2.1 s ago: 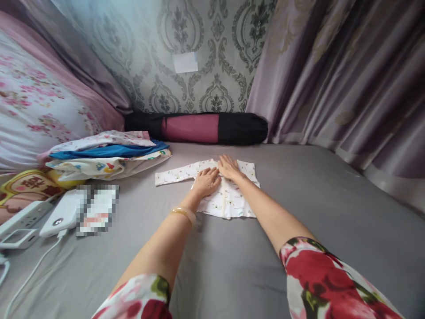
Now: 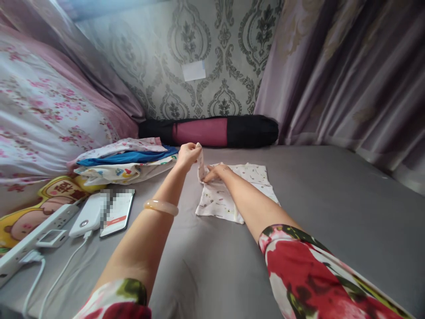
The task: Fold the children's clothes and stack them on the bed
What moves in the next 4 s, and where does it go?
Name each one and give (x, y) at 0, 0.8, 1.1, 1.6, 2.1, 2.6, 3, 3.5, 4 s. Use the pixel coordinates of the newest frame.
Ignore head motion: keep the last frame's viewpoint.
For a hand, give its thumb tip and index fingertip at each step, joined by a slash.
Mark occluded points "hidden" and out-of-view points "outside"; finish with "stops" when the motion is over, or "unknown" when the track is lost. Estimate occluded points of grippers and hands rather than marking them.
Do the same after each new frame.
left hand: (201, 146)/(200, 152) (209, 161)/(210, 156) (211, 182)/(212, 166) (214, 182)/(218, 172) (227, 174)/(227, 168) (230, 177)/(228, 169) (230, 176)/(227, 168) (229, 174)/(224, 166) (227, 173)/(219, 166)
right hand: (204, 182)/(206, 169) (238, 156)/(229, 164) (235, 167)/(232, 164) (249, 172)/(246, 171) (234, 174)/(232, 166) (233, 178)/(229, 170) (236, 176)/(235, 167) (236, 176)/(238, 165) (240, 173)/(246, 163)

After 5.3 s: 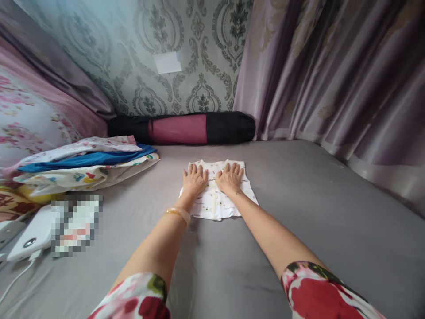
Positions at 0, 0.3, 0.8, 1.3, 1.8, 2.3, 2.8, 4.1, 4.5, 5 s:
white patterned baby shirt: (216, 189) (216, 189) (216, 189) (216, 189) (216, 190) (217, 193) (216, 180) (219, 171) stops
left hand: (206, 171)/(201, 165) (205, 169)/(197, 162) (204, 170)/(195, 165) (189, 185)/(181, 179) (188, 203)/(180, 186) (180, 220)/(188, 202) (186, 184)/(188, 185) (191, 166)/(186, 164) (211, 170)/(211, 165) (213, 172)/(213, 166)

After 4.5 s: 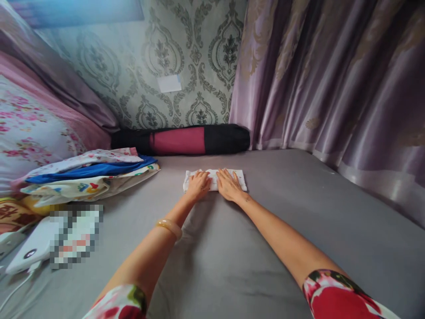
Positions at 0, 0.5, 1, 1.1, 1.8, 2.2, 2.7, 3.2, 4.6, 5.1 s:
left hand: (209, 179)/(209, 174) (211, 181)/(211, 175) (208, 178)/(207, 173) (206, 178)/(205, 173) (200, 178)/(198, 173) (200, 179)/(198, 174) (201, 180)/(199, 174) (204, 178)/(201, 171) (190, 175)/(193, 171) (179, 174)/(184, 170)
right hand: (219, 180)/(217, 172) (214, 181)/(211, 174) (216, 179)/(214, 172) (217, 179)/(215, 172) (226, 176)/(229, 168) (228, 179)/(233, 172) (226, 177)/(228, 170) (224, 175)/(225, 169) (206, 178)/(209, 172) (200, 180)/(203, 172)

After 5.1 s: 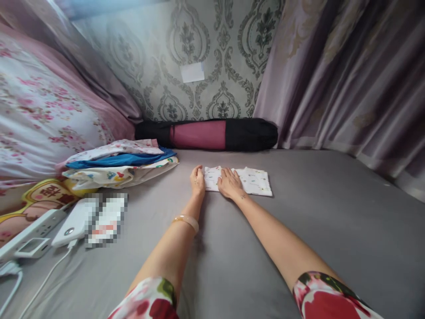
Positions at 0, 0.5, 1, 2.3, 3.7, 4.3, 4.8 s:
left hand: (199, 169)/(203, 166) (199, 169)/(203, 166) (197, 168)/(203, 166) (211, 171)/(215, 169) (221, 177)/(220, 174) (221, 178)/(221, 173) (225, 178)/(218, 169)
right hand: (220, 178)/(223, 169) (214, 176)/(218, 167) (208, 175)/(211, 167) (217, 178)/(216, 171) (235, 176)/(236, 169) (246, 177)/(248, 170) (250, 177)/(252, 170)

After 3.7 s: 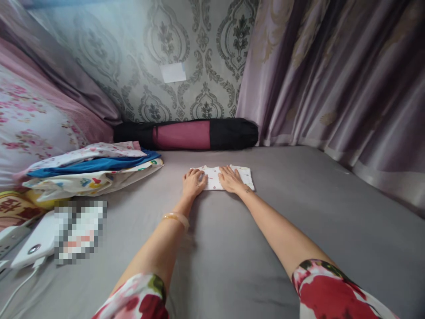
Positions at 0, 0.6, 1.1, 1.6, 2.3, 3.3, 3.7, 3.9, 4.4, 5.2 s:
white patterned baby shirt: (220, 178) (220, 178) (220, 178) (221, 178) (221, 177) (226, 206) (224, 215) stops
left hand: (206, 176)/(205, 173) (207, 177)/(206, 173) (210, 177)/(204, 169) (201, 171)/(200, 168) (199, 172)/(199, 170) (192, 205)/(196, 203) (185, 232)/(198, 225) (198, 216)/(203, 211) (220, 206)/(222, 196) (216, 207)/(217, 197)
right hand: (220, 174)/(220, 167) (231, 174)/(232, 168) (234, 174)/(236, 168) (239, 173)/(236, 166) (239, 171)/(239, 167) (266, 202)/(254, 201) (272, 224)/(253, 221) (260, 215)/(245, 211) (224, 206)/(220, 193) (229, 206)/(225, 194)

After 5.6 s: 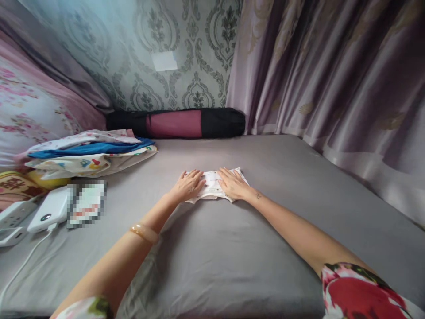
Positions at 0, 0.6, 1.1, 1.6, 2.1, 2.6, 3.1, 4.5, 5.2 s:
left hand: (204, 182)/(205, 175) (194, 182)/(195, 175) (190, 185)/(191, 177) (188, 184)/(190, 176) (184, 182)/(187, 175) (179, 179)/(183, 173) (178, 179)/(183, 173) (191, 188)/(196, 179) (199, 186)/(199, 176)
right hand: (220, 181)/(218, 172) (230, 179)/(228, 170) (230, 179)/(230, 170) (221, 183)/(220, 173) (210, 183)/(210, 173) (200, 183)/(200, 174) (191, 184)/(193, 174) (198, 184)/(197, 174) (227, 183)/(225, 174)

